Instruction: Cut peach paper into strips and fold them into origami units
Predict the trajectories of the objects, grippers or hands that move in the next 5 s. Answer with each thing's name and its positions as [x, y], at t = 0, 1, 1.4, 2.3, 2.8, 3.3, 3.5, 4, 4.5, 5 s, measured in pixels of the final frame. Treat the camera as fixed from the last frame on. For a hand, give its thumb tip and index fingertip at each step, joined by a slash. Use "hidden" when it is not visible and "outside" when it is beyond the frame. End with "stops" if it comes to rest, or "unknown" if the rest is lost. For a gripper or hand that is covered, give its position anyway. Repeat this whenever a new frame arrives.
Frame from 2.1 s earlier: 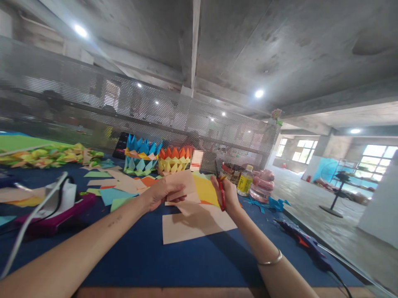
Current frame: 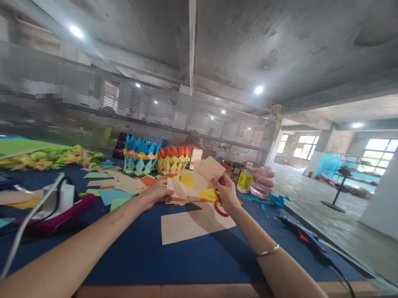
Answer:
small peach paper template: [208, 171] [190, 181] [190, 184] [193, 184] [189, 183] [190, 185] [190, 186] stops
peach paper rectangle: [203, 178] [187, 191] [188, 194] [207, 176] [194, 183] [194, 185] [194, 185] [194, 187] stops
left hand: [178, 193]/[179, 185] [174, 168]/[169, 165] [183, 182]/[182, 180] [184, 184]/[181, 185] [182, 180]/[178, 173] [182, 181]/[181, 176] [183, 182]/[182, 178] [184, 184]/[182, 185] stops
right hand: [213, 178]/[215, 179] [197, 189]/[197, 186] [194, 192]/[198, 196] [196, 192]/[196, 189] [203, 180]/[200, 181] [197, 188]/[199, 191] [198, 186]/[198, 191] [199, 185]/[203, 193] stops

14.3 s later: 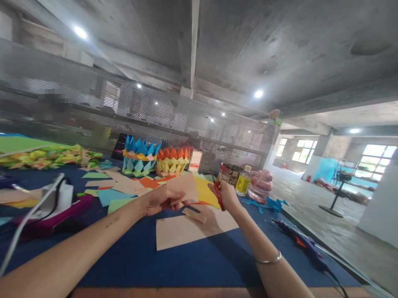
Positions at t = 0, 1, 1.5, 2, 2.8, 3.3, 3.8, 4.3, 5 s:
red and yellow scissors: [218, 194] [229, 211] stops
long peach paper sheet: [193, 228] [193, 228] [193, 228] [193, 228] [193, 228] [193, 228] [193, 228] [195, 227] [204, 206]
small peach paper template: [183, 189] [201, 182] [202, 182] [192, 189] [196, 189] [193, 191] [189, 190] [178, 188] [176, 185]
peach paper rectangle: [185, 189] [202, 184] [202, 184] [192, 192] [188, 195] [185, 197] [183, 202] stops
narrow peach paper scrap: [195, 215] [198, 215] [176, 184] hidden hidden hidden hidden hidden hidden
left hand: [187, 194]/[187, 200] [192, 213]/[195, 209] [181, 188]/[176, 191] [152, 179]/[152, 176] [175, 190]/[172, 185] [175, 184]/[172, 184] [180, 183]/[175, 180] [178, 186]/[175, 184] unknown
right hand: [211, 186]/[214, 191] [207, 185]/[209, 193] [207, 186]/[207, 192] [199, 192]/[201, 199] [203, 191]/[203, 197] [202, 192]/[201, 199] [199, 190]/[200, 198] [190, 225]/[193, 217] [197, 205]/[197, 210]

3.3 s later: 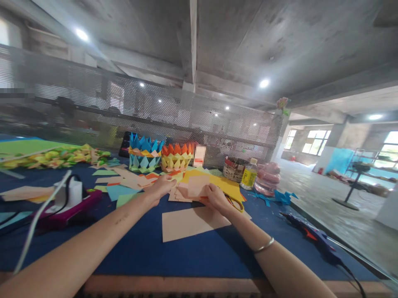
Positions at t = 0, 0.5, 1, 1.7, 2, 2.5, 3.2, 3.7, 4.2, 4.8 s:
long peach paper sheet: [199, 222] [199, 222] [201, 220] [208, 200] [238, 181] [220, 202] [215, 206] [215, 204] stops
small peach paper template: [198, 185] [194, 184] [182, 183] [180, 180] [179, 179] [187, 186] [188, 191] stops
right hand: [207, 186]/[206, 193] [203, 184]/[204, 192] [195, 219]/[199, 211] [200, 199]/[201, 204] [227, 163]/[224, 168] [205, 186]/[206, 189] [202, 186]/[201, 188] [203, 185]/[203, 188] stops

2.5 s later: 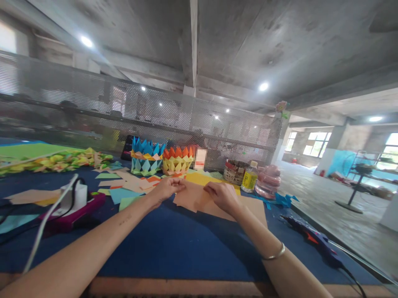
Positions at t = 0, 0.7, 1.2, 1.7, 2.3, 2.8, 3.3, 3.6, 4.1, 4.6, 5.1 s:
long peach paper sheet: [221, 205] [215, 209] [216, 207] [216, 206] [215, 205] [217, 205] [217, 205] [215, 202] [212, 203] [212, 203] [204, 191]
small peach paper template: [188, 190] [189, 194] [190, 194] [191, 194] [191, 193] [193, 193] [193, 194] [191, 198] [189, 200] [190, 200] [187, 193]
left hand: [188, 186]/[188, 186] [189, 187]/[186, 178] [190, 188]/[187, 178] [190, 189]/[189, 183] [191, 185]/[190, 191] [195, 197]/[194, 193] [195, 194]/[194, 195] unknown
right hand: [206, 189]/[206, 192] [203, 190]/[201, 191] [204, 188]/[204, 191] [207, 187]/[204, 189] [206, 187]/[204, 189] [207, 186]/[206, 189] [207, 186]/[207, 190] [204, 188]/[205, 192] [201, 189]/[202, 192] [201, 188]/[202, 192] [202, 194]/[202, 200]

